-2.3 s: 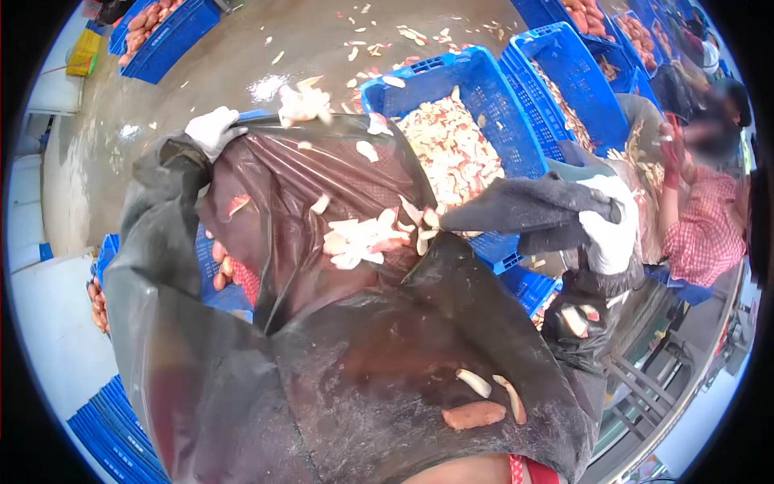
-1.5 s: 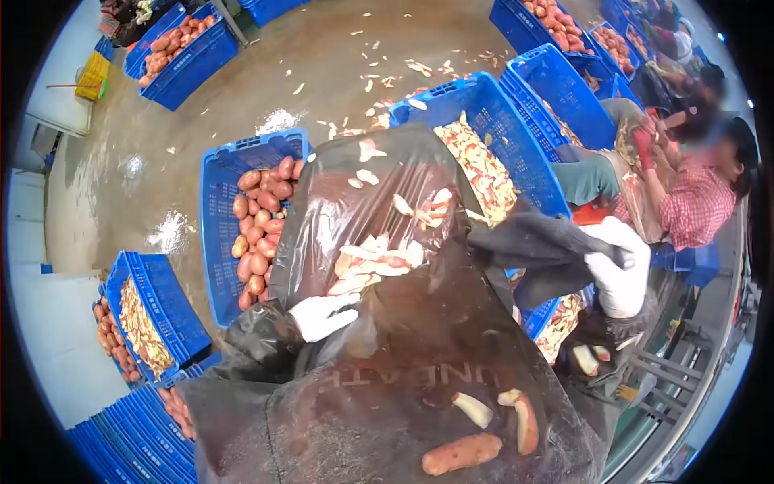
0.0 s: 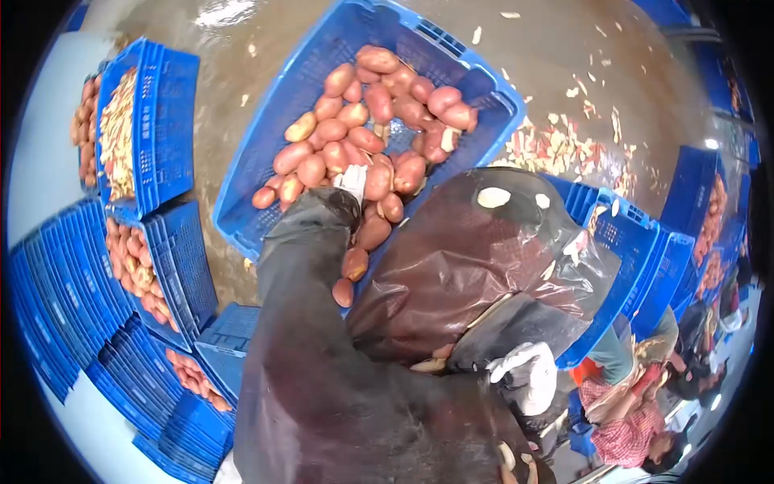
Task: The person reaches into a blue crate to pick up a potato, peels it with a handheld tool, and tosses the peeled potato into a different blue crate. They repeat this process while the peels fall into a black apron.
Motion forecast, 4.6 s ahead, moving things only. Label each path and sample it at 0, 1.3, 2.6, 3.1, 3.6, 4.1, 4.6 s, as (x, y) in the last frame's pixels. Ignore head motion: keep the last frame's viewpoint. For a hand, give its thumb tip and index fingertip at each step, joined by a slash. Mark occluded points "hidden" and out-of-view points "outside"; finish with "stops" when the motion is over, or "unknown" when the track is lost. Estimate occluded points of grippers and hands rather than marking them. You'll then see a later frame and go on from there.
metal Y-shaped peeler: hidden hidden hidden (579, 386) (581, 349) (586, 368) (591, 392)
oblong red potato: hidden (568, 365) (549, 348) (555, 366) (559, 362) (551, 348) (554, 347)
left hand: (369, 177)/(365, 161) (552, 394)/(575, 345) (525, 369)/(549, 341) (534, 391)/(557, 357) (539, 379)/(566, 353) (541, 360)/(540, 352) (542, 368)/(539, 355)
right hand: (545, 365)/(520, 360) (614, 355)/(604, 359) (617, 351)/(605, 357) (611, 366)/(602, 376) (612, 356)/(602, 360) (614, 373)/(599, 377) (617, 384)/(601, 391)

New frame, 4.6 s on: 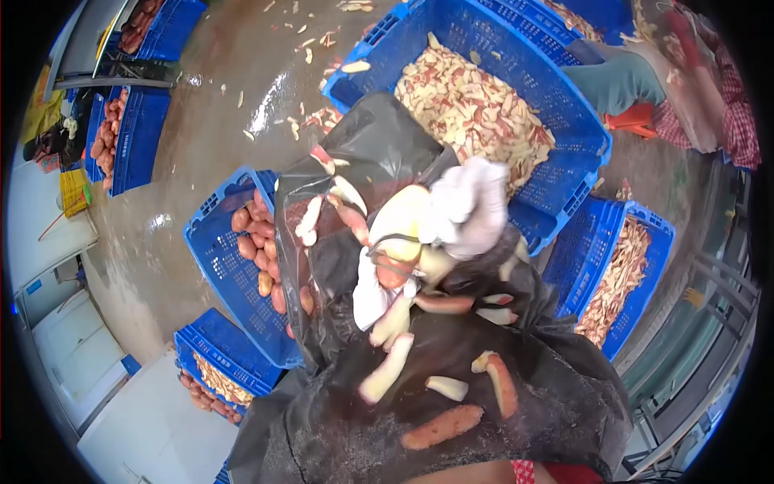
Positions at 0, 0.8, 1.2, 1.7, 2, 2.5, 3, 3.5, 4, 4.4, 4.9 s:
metal Y-shaped peeler: (403, 252) (420, 249) (427, 247) (451, 265) (458, 216) (474, 215) hidden hidden hidden hidden (414, 228)
oblong red potato: (398, 236) (416, 250) (415, 258) (437, 276) (433, 284) (426, 279) (423, 247) (411, 242) (403, 227) (399, 231) (398, 241)
left hand: (394, 271)/(403, 256) (413, 290)/(403, 233) (412, 293)/(397, 248) (446, 288)/(447, 270) (437, 297)/(440, 287) (433, 305)/(436, 279) (419, 285)/(427, 250) (374, 248)/(401, 236) (418, 262)/(391, 201) (402, 262)/(387, 197) (383, 236)/(404, 206)
right hand: (500, 158)/(477, 206) (487, 132)/(479, 165) (498, 144)/(488, 187) (522, 148)/(513, 183) (518, 145)/(511, 176) (535, 126)/(525, 153) (532, 117)/(516, 140) (513, 135)/(501, 177) (484, 105)/(470, 131) (499, 123)/(486, 165) (484, 122)/(470, 166)

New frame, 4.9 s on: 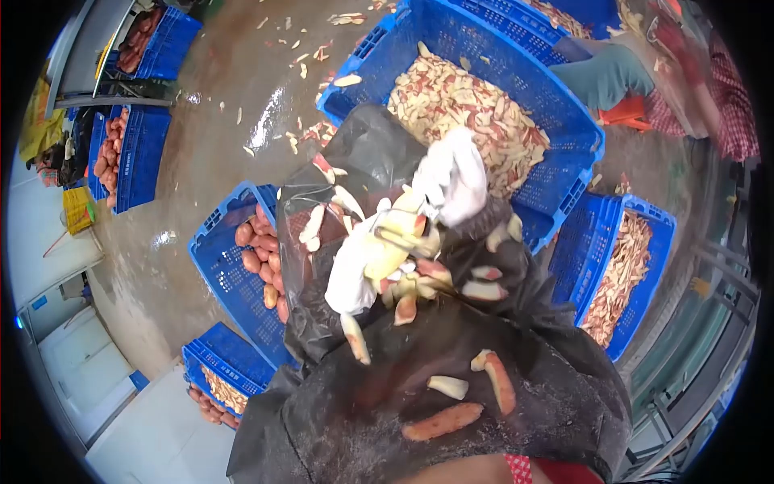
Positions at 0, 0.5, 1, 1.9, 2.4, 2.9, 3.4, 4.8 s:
metal Y-shaped peeler: (405, 232) (403, 244) (395, 213) (381, 157) (372, 169) (362, 183) (427, 206) (423, 173)
oblong red potato: hidden hidden hidden (204, 314) (255, 247) (198, 276) (408, 246) (389, 238)
left hand: (377, 241)/(397, 212) (385, 255)/(406, 248) (396, 276)/(382, 226) (229, 273)/(214, 261) (267, 247)/(264, 249) (287, 286)/(255, 229) (431, 285)/(387, 226) (410, 276)/(376, 203)
right hand: (467, 127)/(456, 170) (460, 123)/(453, 162) (486, 102)/(480, 149) (386, 111)/(388, 118) (340, 149)/(361, 160) (442, 70)/(411, 142) (483, 135)/(473, 161) (494, 106)/(483, 138)

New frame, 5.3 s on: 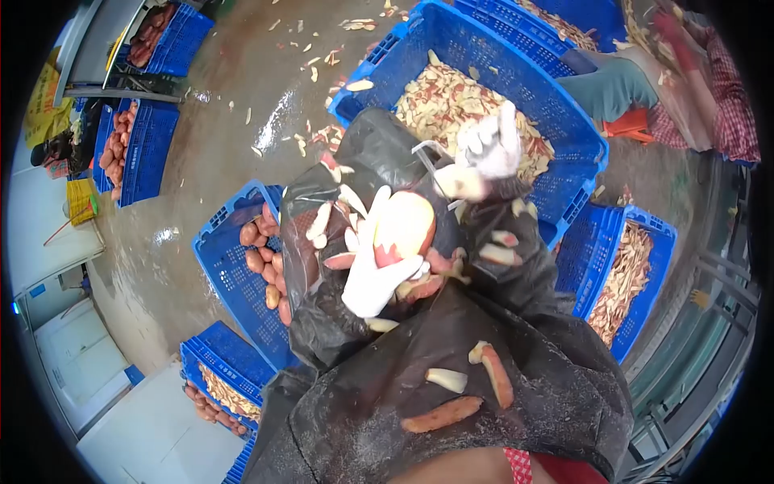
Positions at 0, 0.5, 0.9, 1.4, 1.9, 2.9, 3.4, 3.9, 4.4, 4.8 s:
metal Y-shaped peeler: (440, 169) (441, 185) (437, 200) (431, 221) (446, 230) (452, 178) (436, 195) (413, 211) hidden hidden
oblong red potato: (403, 230) (400, 236) (401, 234) (417, 239) (437, 261) (416, 243) (409, 239) (418, 245) stops
left hand: (420, 267)/(385, 203) (360, 237)/(391, 229) (404, 284)/(400, 229) (418, 264)/(392, 218) (431, 264)/(418, 239) (424, 252)/(428, 221) (385, 233)/(396, 202) (434, 276)/(409, 222) (423, 263)/(409, 205) (427, 272)/(408, 216)
right hand: (505, 108)/(497, 136) (510, 118)/(499, 146) (472, 125)/(459, 158) (491, 134)/(479, 168) (500, 148)/(491, 176) (519, 115)/(508, 144) (513, 125)/(500, 158) (461, 125)/(452, 154) (471, 131)/(458, 160) (507, 125)/(500, 162)

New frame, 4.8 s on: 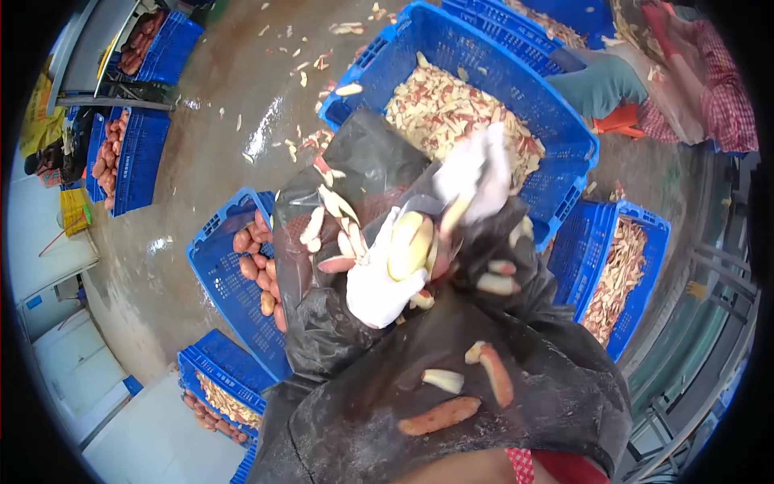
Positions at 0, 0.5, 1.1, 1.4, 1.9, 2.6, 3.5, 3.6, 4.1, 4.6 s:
metal Y-shaped peeler: hidden hidden (415, 188) (419, 202) (438, 189) (432, 228) (396, 146) hidden hidden hidden
oblong red potato: (410, 244) (397, 245) (387, 243) (392, 243) (409, 248) (392, 272) hidden hidden hidden hidden
left hand: (419, 275)/(399, 220) (402, 253)/(388, 205) (349, 239)/(389, 226) (392, 263)/(389, 212) (424, 276)/(409, 232) (400, 275)/(408, 260) (449, 308)/(460, 280) (483, 288)/(495, 256) (274, 316)/(271, 325) (272, 307)/(271, 306)
right hand: (495, 125)/(489, 163) (467, 136)/(462, 170) (473, 122)/(461, 158) (479, 119)/(479, 155) (491, 126)/(484, 146) (478, 147)/(473, 171) outside/(411, 59) unknown

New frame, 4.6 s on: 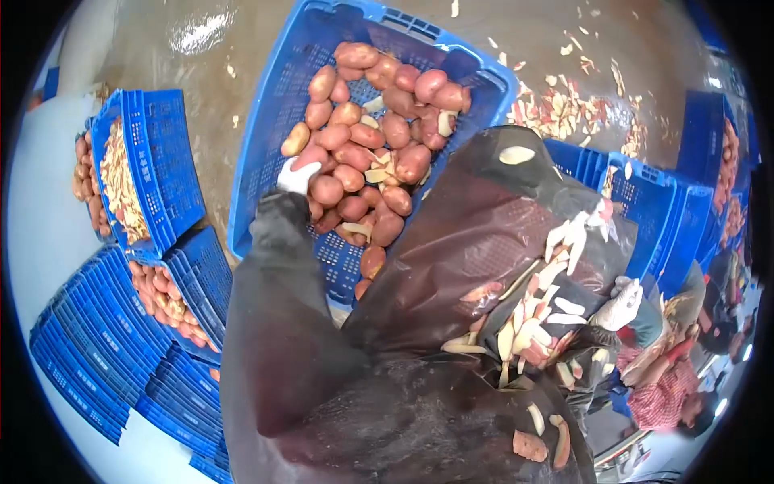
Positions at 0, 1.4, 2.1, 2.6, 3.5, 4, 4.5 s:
metal Y-shaped peeler: hidden hidden (627, 375) hidden hidden hidden (604, 316)
large red potato: (310, 160) (579, 343) (576, 339) (576, 333) (566, 329) (566, 325) (584, 338)
left hand: (317, 165)/(309, 156) (574, 378)/(608, 338) (571, 375)/(603, 330) (569, 368)/(606, 325) (560, 365)/(589, 326) (558, 361)/(588, 325) (591, 369)/(607, 326)
right hand: (637, 281)/(621, 284) (636, 337)/(626, 345) (652, 382)/(642, 388) (635, 329)/(624, 336) (636, 325)/(626, 334) (628, 318)/(620, 329) (631, 324)/(619, 330)

